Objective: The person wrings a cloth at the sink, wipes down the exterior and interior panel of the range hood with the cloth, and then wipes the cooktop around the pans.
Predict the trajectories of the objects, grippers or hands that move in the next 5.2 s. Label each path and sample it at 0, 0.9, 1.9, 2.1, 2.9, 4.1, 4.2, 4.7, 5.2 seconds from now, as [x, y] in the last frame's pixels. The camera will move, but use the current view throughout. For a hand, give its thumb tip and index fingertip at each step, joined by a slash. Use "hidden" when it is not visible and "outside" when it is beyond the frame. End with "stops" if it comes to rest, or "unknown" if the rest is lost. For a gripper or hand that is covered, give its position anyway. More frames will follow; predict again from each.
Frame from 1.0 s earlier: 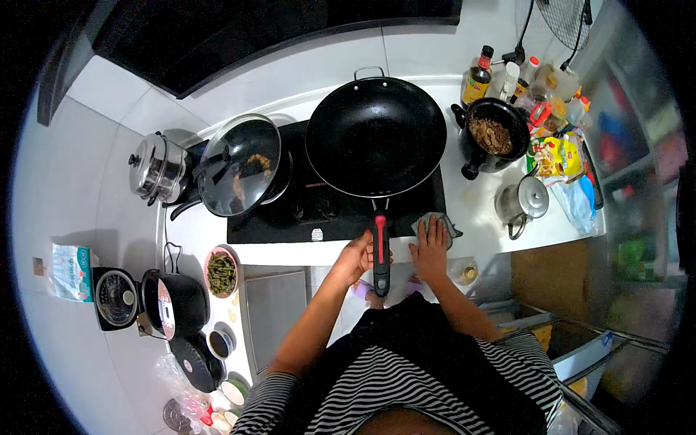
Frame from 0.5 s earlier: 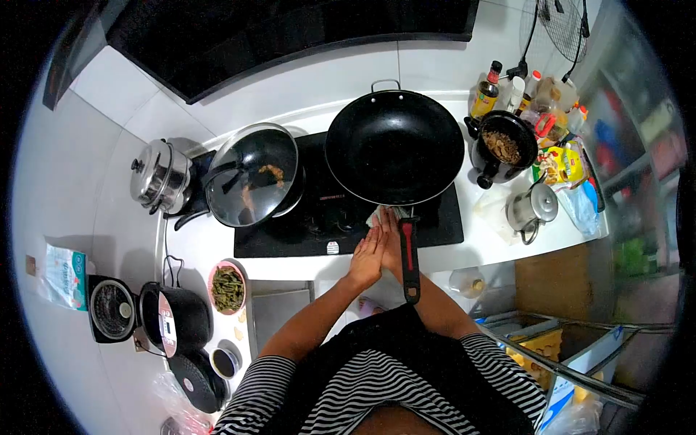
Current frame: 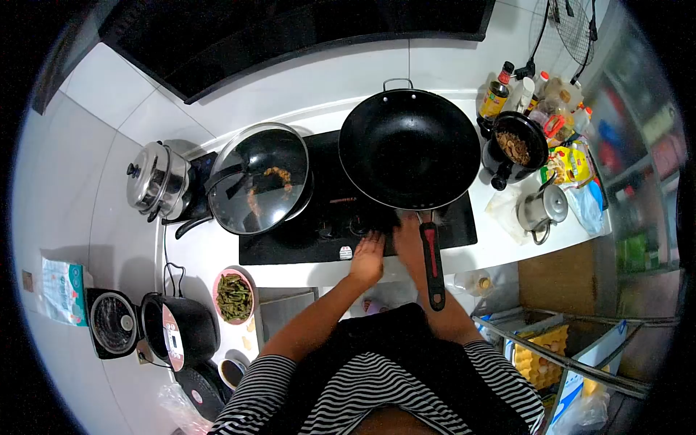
gray-green cleaning cloth: [407, 216] [391, 232] [468, 214] [399, 236] [387, 266] [371, 219] [379, 225] [394, 225] [363, 236]
left hand: [378, 259]/[383, 237] [364, 260]/[370, 246] [422, 267]/[430, 252] [399, 271]/[398, 255] [355, 260]/[358, 263] [389, 268]/[382, 244] [387, 275]/[383, 250] [405, 276]/[404, 248] [369, 273]/[362, 249]
right hand: [399, 228]/[408, 208] [382, 253]/[379, 232] [457, 224]/[463, 206] [404, 253]/[401, 234] [421, 233]/[405, 241] [371, 225]/[369, 216] [381, 233]/[378, 221] [401, 232]/[395, 219] [372, 251]/[368, 234]

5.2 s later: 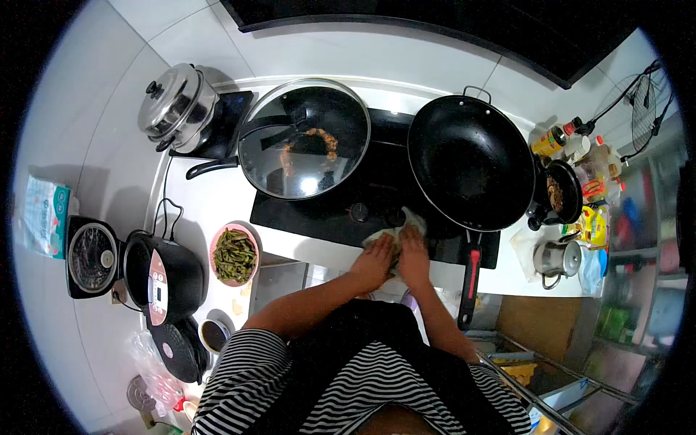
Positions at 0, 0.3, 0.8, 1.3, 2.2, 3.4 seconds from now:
gray-green cleaning cloth: [398, 232] [370, 227] [382, 203] [384, 201] [367, 208] [372, 238]
left hand: [393, 270]/[393, 244] [370, 262]/[373, 235] [378, 262]/[382, 242] [378, 258]/[380, 235] [366, 261]/[373, 235] [355, 261]/[360, 245]
right hand: [404, 250]/[404, 232] [375, 246]/[377, 226] [360, 216]/[377, 199] [377, 211]/[381, 208] [378, 211]/[362, 201] [378, 258]/[379, 238]

